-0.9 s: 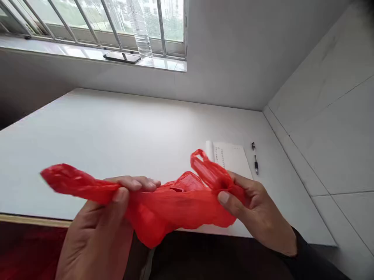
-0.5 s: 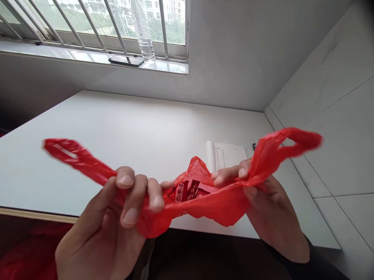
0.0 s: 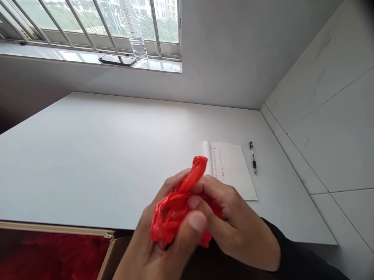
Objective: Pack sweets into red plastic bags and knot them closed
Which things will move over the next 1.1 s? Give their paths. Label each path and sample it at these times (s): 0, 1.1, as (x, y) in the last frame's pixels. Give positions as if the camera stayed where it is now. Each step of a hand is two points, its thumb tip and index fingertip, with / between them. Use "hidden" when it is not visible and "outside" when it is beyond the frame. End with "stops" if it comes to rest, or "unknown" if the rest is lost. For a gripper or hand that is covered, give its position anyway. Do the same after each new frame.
small red plastic bag of sweets: (178, 212) (195, 226)
left hand: (190, 214)/(183, 176) (183, 210)/(196, 199)
right hand: (189, 201)/(186, 212) (196, 199)/(184, 194)

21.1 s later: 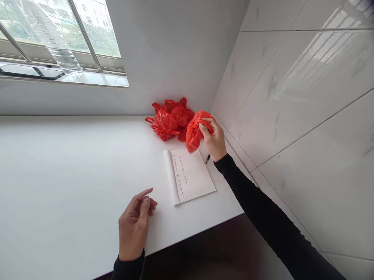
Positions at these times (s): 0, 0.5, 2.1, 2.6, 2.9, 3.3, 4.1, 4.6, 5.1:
red plastic bag of wrapped sweets: (197, 131) (175, 223) (164, 224) (159, 229) (160, 232) (166, 241) (171, 249) (152, 255) (151, 268)
right hand: (202, 124)/(199, 124) (206, 238)/(200, 224) (197, 199)/(196, 202) (189, 244)/(175, 241) (190, 233)/(177, 235) (177, 251)/(178, 257) (191, 204)/(184, 207) (175, 246)/(155, 253) (178, 259)/(168, 267)

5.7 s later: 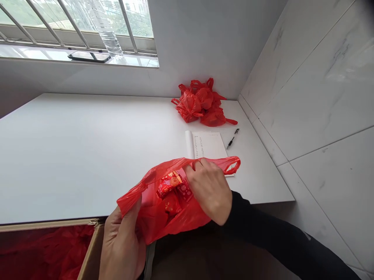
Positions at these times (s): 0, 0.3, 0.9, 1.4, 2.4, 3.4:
red plastic bag of wrapped sweets: (169, 198) (166, 206) (165, 206) (166, 204) (166, 205) (168, 207)
left hand: (151, 191)/(147, 182) (141, 194)/(145, 190) (136, 196)/(141, 188) (136, 198)/(143, 196) (140, 199)/(143, 198) (139, 202)/(140, 194)
right hand: (196, 175)/(190, 178) (186, 210)/(173, 202) (192, 201)/(182, 203) (206, 199)/(200, 208) (181, 198)/(173, 193) (183, 200)/(172, 190)

